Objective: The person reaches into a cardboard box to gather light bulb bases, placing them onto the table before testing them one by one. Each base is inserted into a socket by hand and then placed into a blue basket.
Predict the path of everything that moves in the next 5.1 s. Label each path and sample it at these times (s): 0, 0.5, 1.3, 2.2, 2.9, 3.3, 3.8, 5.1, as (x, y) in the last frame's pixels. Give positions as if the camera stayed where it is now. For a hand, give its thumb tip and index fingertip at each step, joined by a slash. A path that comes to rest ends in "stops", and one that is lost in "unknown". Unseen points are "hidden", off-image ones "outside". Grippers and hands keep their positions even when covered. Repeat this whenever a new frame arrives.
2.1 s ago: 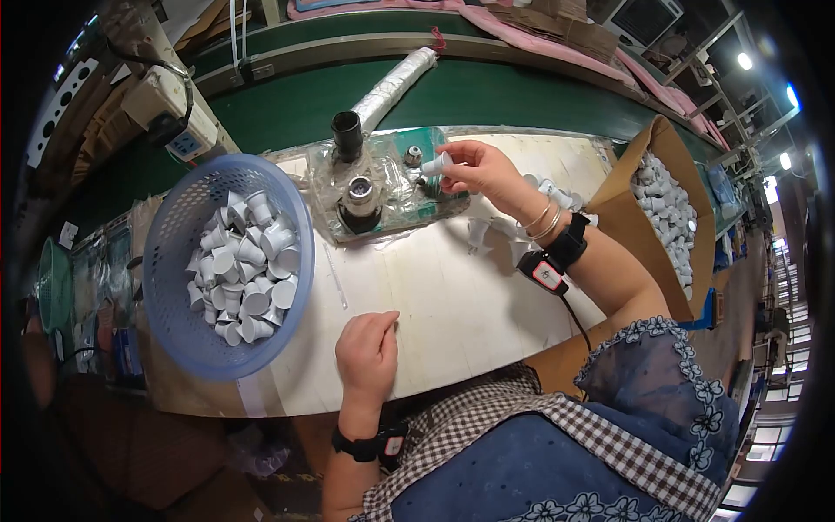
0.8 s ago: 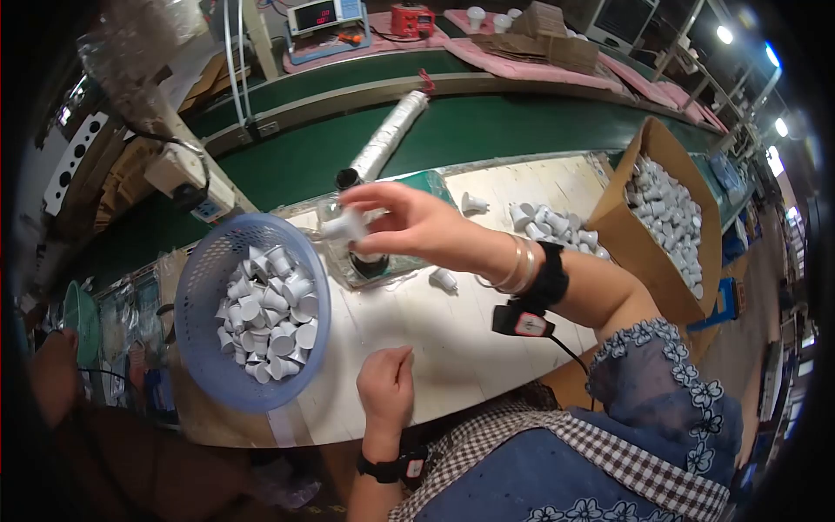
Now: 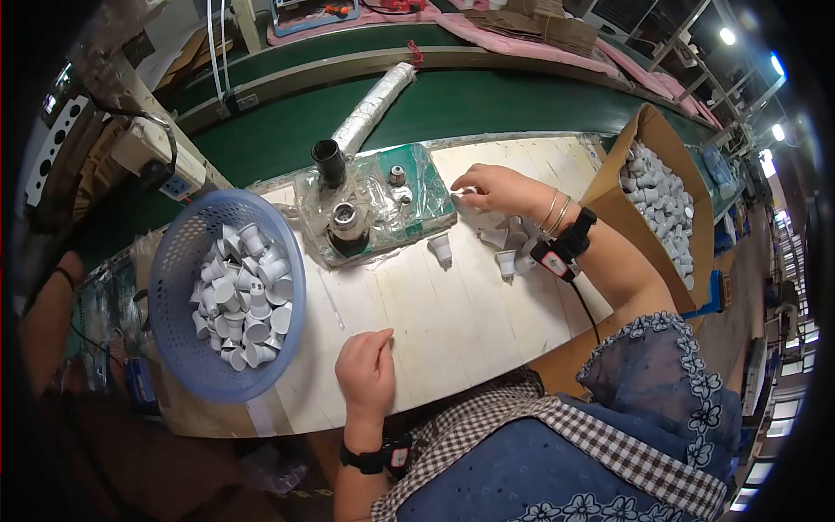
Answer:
white light bulb base: (466, 193) (464, 195) (414, 179) (419, 179) (409, 184) (243, 185) (280, 154) (258, 163)
white light bulb base: (440, 249) (440, 249) (440, 249) (440, 249) (440, 249) (440, 249) (435, 233) (536, 191)
left hand: (382, 342)/(386, 334) (382, 343)/(387, 335) (383, 344)/(387, 334) (386, 345)/(389, 337) (385, 345)/(388, 336) (384, 344)/(387, 335) (384, 345)/(387, 336) (267, 144)/(271, 136)
right hand: (467, 203)/(457, 191) (467, 209)/(459, 189) (409, 190)/(412, 172) (410, 189)/(407, 178) (403, 194)/(400, 175) (376, 203)/(369, 194) (435, 240)/(432, 225) (544, 197)/(526, 176)

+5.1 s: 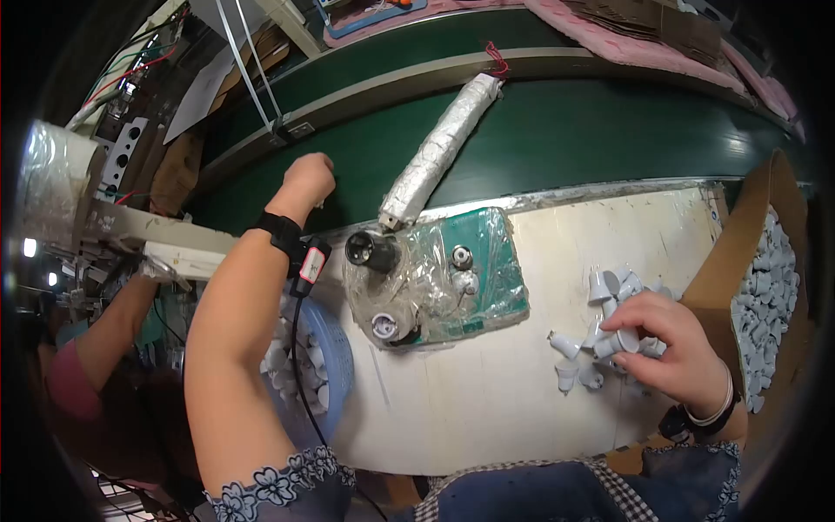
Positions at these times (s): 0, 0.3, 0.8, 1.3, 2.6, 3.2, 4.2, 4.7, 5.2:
white light bulb base: (616, 343) (566, 372) (481, 290) (473, 282) (476, 289) (476, 296) (497, 270) (298, 389) hidden
left hand: (321, 190)/(328, 175) (281, 302)/(296, 279) (394, 453)/(396, 449) (392, 439)/(395, 434) stops
right hand: (621, 359)/(610, 325) (573, 383)/(557, 350) (480, 298)/(483, 267) (478, 291)/(479, 264) (475, 299)/(474, 273) (481, 275)/(490, 286) (484, 250)/(508, 265) (312, 357)/(328, 342) (552, 351)/(564, 330)

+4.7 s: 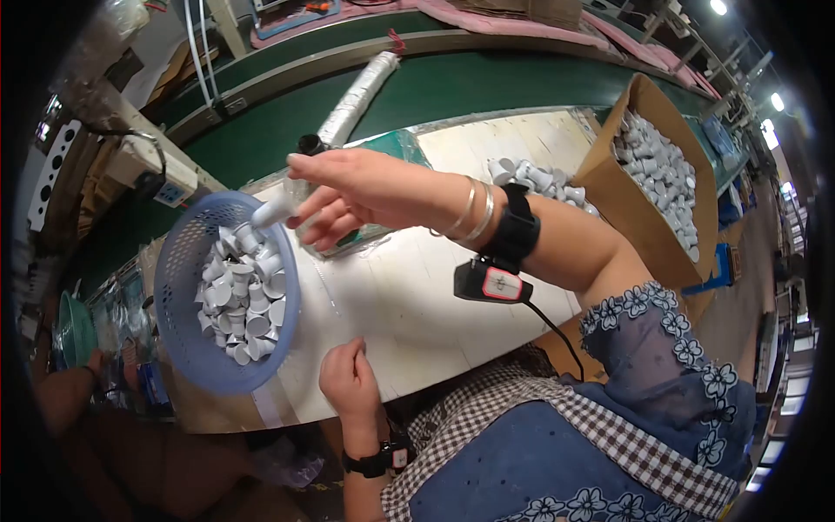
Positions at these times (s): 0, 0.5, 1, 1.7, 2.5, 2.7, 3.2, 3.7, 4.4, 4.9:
white light bulb base: hidden (479, 209) (428, 181) (399, 166) (406, 167) (397, 173) hidden hidden hidden hidden
white light bulb base: hidden hidden hidden hidden hidden hidden hidden (493, 166) (409, 175) (407, 163)
right hand: (295, 157)/(292, 193) (476, 215)/(480, 199) (430, 188)/(422, 175) (397, 177)/(403, 162) (392, 176)/(402, 170) (396, 181)/(401, 165) (400, 159)/(397, 156) (487, 182)/(499, 171) (415, 186)/(411, 164) (396, 175)/(402, 165)

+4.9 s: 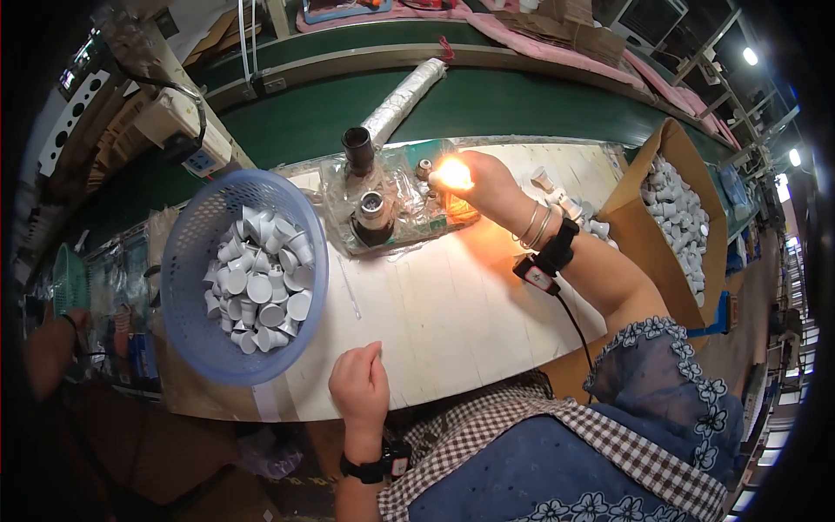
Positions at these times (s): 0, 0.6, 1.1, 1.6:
white light bulb base: (540, 177) (540, 177) (540, 177) (531, 163)
right hand: (438, 184)/(444, 175) (438, 184)/(442, 174) (421, 162)/(415, 153) (526, 170)/(526, 158)

